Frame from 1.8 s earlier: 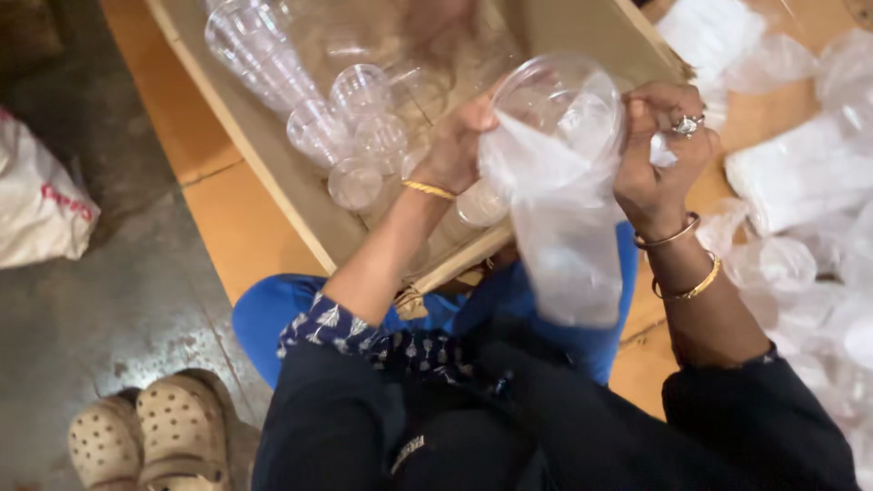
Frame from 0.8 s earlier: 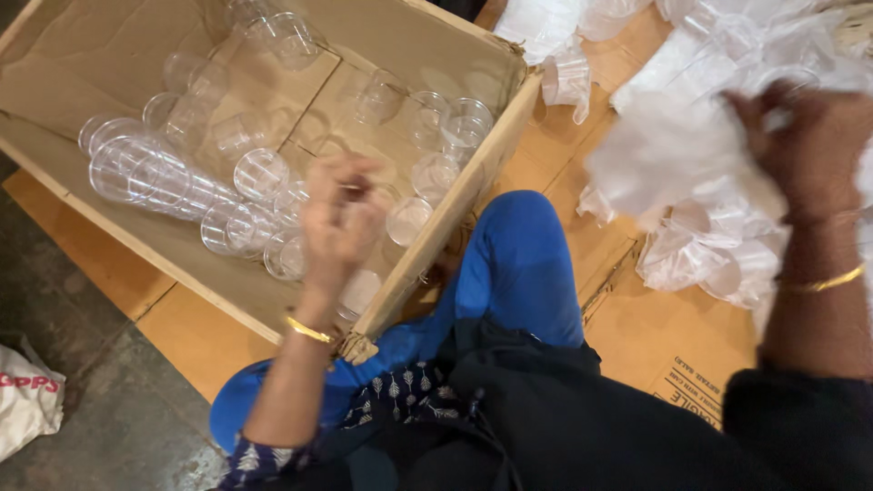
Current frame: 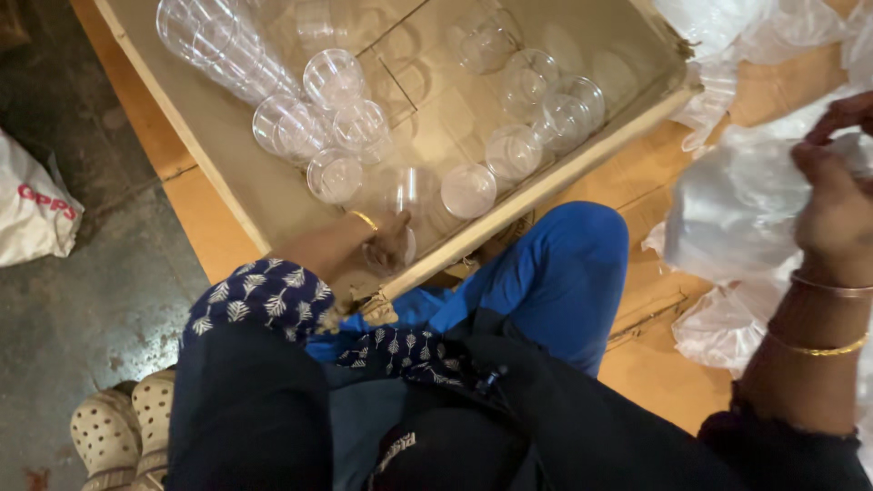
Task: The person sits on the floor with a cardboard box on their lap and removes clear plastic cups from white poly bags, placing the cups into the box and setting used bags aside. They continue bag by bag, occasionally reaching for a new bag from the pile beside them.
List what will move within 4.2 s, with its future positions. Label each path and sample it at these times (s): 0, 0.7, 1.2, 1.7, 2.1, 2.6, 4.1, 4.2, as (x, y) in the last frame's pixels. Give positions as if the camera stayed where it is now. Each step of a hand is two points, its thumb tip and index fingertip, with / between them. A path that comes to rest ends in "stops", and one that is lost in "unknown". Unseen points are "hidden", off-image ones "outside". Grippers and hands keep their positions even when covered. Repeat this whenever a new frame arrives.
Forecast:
bunch of white poly bags: (743, 205) (607, 148) (601, 155) (600, 157) (592, 157) (588, 160) stops
clear plastic cup: (396, 225) (396, 188) (455, 117) (455, 80) (457, 75) (429, 50) (410, 25) (410, 24)
clear plastic cup: (513, 151) (513, 151) (513, 151) (513, 151) (513, 151) (513, 151) (415, 60) (416, 59)
left hand: (397, 255)/(400, 221) (398, 188)/(393, 163) (436, 114)/(431, 98) (457, 90)/(424, 33) (463, 89)/(433, 33) (424, 34)/(390, 29) (394, 17)/(367, 9) (396, 12)/outside
right hand: (797, 168)/(814, 147) (606, 79)/(614, 69) (605, 87)/(610, 79) (596, 83)/(597, 78) (585, 86)/(586, 81) (574, 86)/(578, 82) (581, 90)/(579, 84) (580, 90)/(580, 84)

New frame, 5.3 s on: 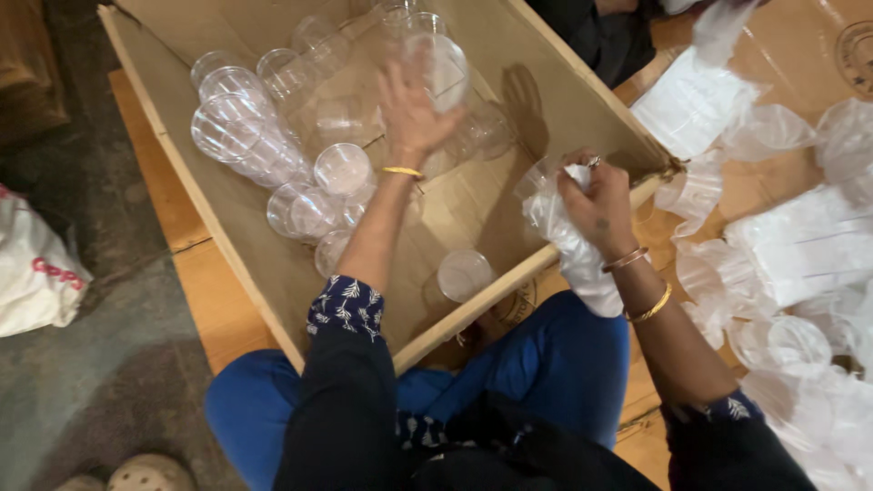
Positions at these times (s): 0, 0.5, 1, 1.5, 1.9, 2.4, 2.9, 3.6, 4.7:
bunch of white poly bags: (570, 243) (564, 221) (431, 171) (436, 190) (447, 208) (449, 216) (479, 213) (443, 175) hidden
clear plastic cup: (434, 75) (396, 86) (396, 86) (396, 86) (396, 86) (396, 86) (396, 86) (393, 84) hidden
thin translucent poly bag: hidden hidden hidden hidden (424, 164) (475, 167) (418, 110) (410, 95) hidden
left hand: (459, 114)/(423, 49) (474, 75)/(464, 46) (365, 69)/(366, 98) (403, 95)/(405, 98) (395, 92)/(404, 99) (380, 86)/(388, 96) (357, 130)/(345, 114) (369, 79)/(373, 88) (343, 123)/(345, 118)
right hand: (562, 172)/(563, 170) (542, 138)/(542, 123) (398, 86)/(411, 76) (414, 80)/(398, 97) (415, 70)/(408, 97) (442, 83)/(426, 109) (458, 103)/(449, 103) (409, 109)/(410, 102) unknown

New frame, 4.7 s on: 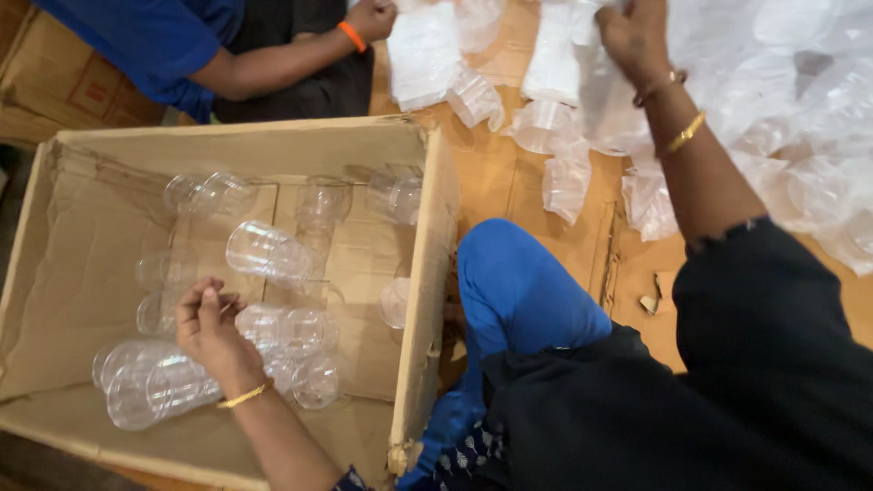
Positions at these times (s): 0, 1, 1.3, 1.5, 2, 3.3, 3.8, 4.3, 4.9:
bunch of white poly bags: hidden (282, 265) (296, 264) (304, 273) (301, 269) (297, 272) (316, 280) (376, 229) (351, 197)
clear plastic cup: (280, 256) (280, 256) (280, 256) (280, 256) (280, 256) (280, 256) (280, 256) (280, 256) (262, 238)
thin translucent poly bag: hidden hidden hidden hidden hidden hidden (267, 268) (291, 277) (293, 241)
left hand: (208, 290)/(206, 286) (218, 282)/(213, 281) (232, 280)/(213, 269) (247, 273)/(237, 268) (235, 268)/(234, 266) (235, 262)/(244, 264) (215, 275)/(231, 280) (251, 297)/(239, 299) (242, 239)/(247, 251)

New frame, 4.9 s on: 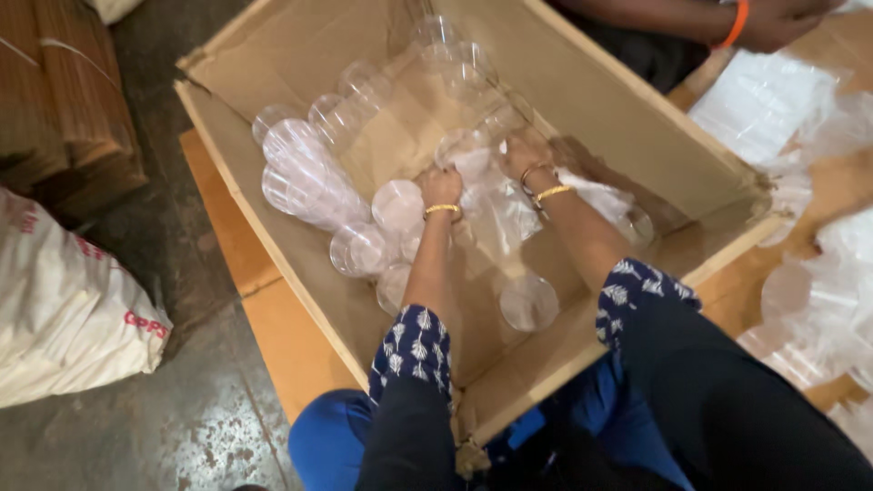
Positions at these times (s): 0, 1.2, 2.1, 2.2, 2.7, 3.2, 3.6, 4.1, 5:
bunch of white poly bags: (573, 198) (561, 328) (673, 306) (688, 303) (777, 285) (576, 228) (501, 201) (457, 234) (500, 233)
clear plastic cup: (467, 157) (525, 297) hidden hidden hidden hidden hidden hidden hidden
thin translucent poly bag: (488, 184) (515, 275) hidden hidden hidden hidden hidden hidden hidden
clear plastic cup: (528, 303) (528, 303) (528, 303) (528, 303) (533, 314) (474, 204) (400, 205) (386, 201) (386, 201)
left hand: (457, 146)/(444, 156) (461, 260)/(519, 226) (508, 302)/(507, 253) (507, 318)/(513, 262) (530, 341)/(547, 293) (484, 244)/(465, 170) (427, 173)/(390, 145) (435, 144)/(424, 146) (440, 156)/(437, 157)
right hand: (488, 144)/(497, 138) (563, 204)/(557, 205) outside outside (846, 178)/outside (549, 102)/(544, 97) (468, 143)/(470, 143) (441, 143)/(441, 129) (459, 153)/(467, 142)

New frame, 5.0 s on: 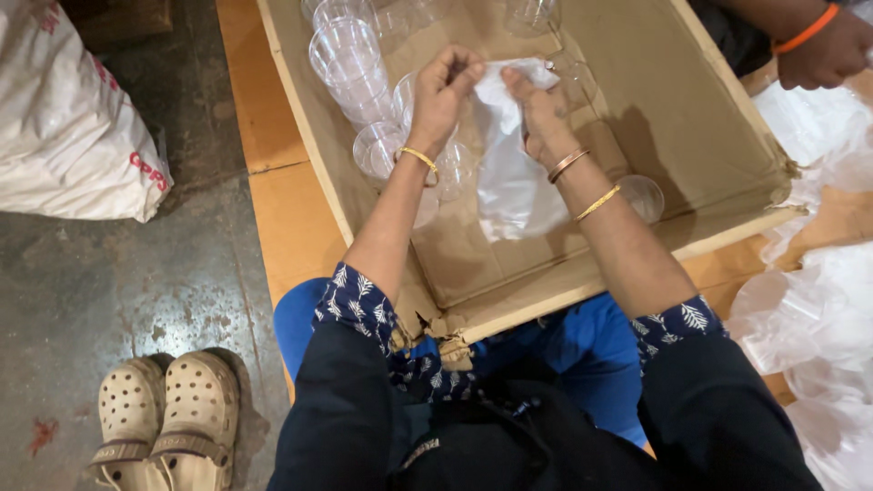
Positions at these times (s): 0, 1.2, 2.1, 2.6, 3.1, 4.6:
bunch of white poly bags: (516, 157) (513, 136) (525, 172) (544, 161) (497, 141) (847, 327)
clear plastic cup: (413, 102) (413, 102) (413, 102) (413, 102) (442, 61) hidden
thin translucent poly bag: hidden hidden (456, 112) (456, 116) (461, 88) hidden
left hand: (483, 64)/(481, 64) (489, 65)/(489, 77) (428, 52)/(420, 63) (405, 94)/(389, 89) (416, 55)/(423, 62) (461, 189)/(474, 158)
right hand: (501, 68)/(511, 61) (507, 66)/(521, 65) (504, 70)/(512, 93) (472, 86)/(488, 80) (469, 51)/(471, 50) outside

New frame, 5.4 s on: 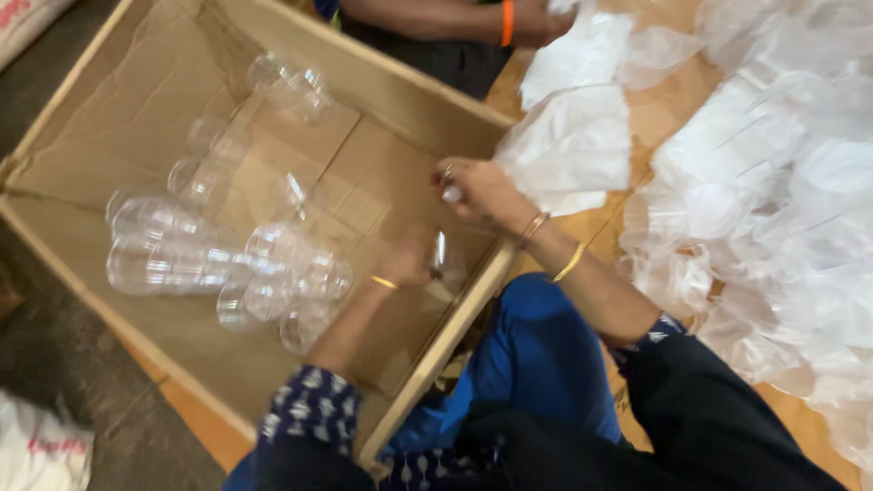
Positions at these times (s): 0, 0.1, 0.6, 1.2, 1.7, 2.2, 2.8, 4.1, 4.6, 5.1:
bunch of white poly bags: (566, 147) (574, 144) (559, 140) (556, 136) (568, 143) (569, 134) (572, 129) (392, 313) (338, 332) (313, 333)
clear plastic cup: (442, 259) (409, 256) (259, 211) (250, 211) (248, 235) stops
clear plastic cup: hidden hidden hidden hidden (470, 211) (365, 215) (198, 222) (209, 237) stops
left hand: (428, 269)/(432, 246) (399, 258)/(398, 225) (223, 207)/(241, 224) (251, 205)/(213, 198) (476, 229)/(467, 185) (502, 215)/(493, 161) (252, 215)/(178, 195) (385, 344)/(377, 285) (342, 355)/(337, 330) (323, 353)/(309, 325)
right hand: (448, 197)/(439, 182) (448, 194)/(441, 180) (447, 176)/(453, 166) (466, 153)/(467, 143) (444, 180)/(448, 173) (440, 187)/(443, 180) (445, 181)/(446, 173) (327, 302)/(331, 297) outside outside

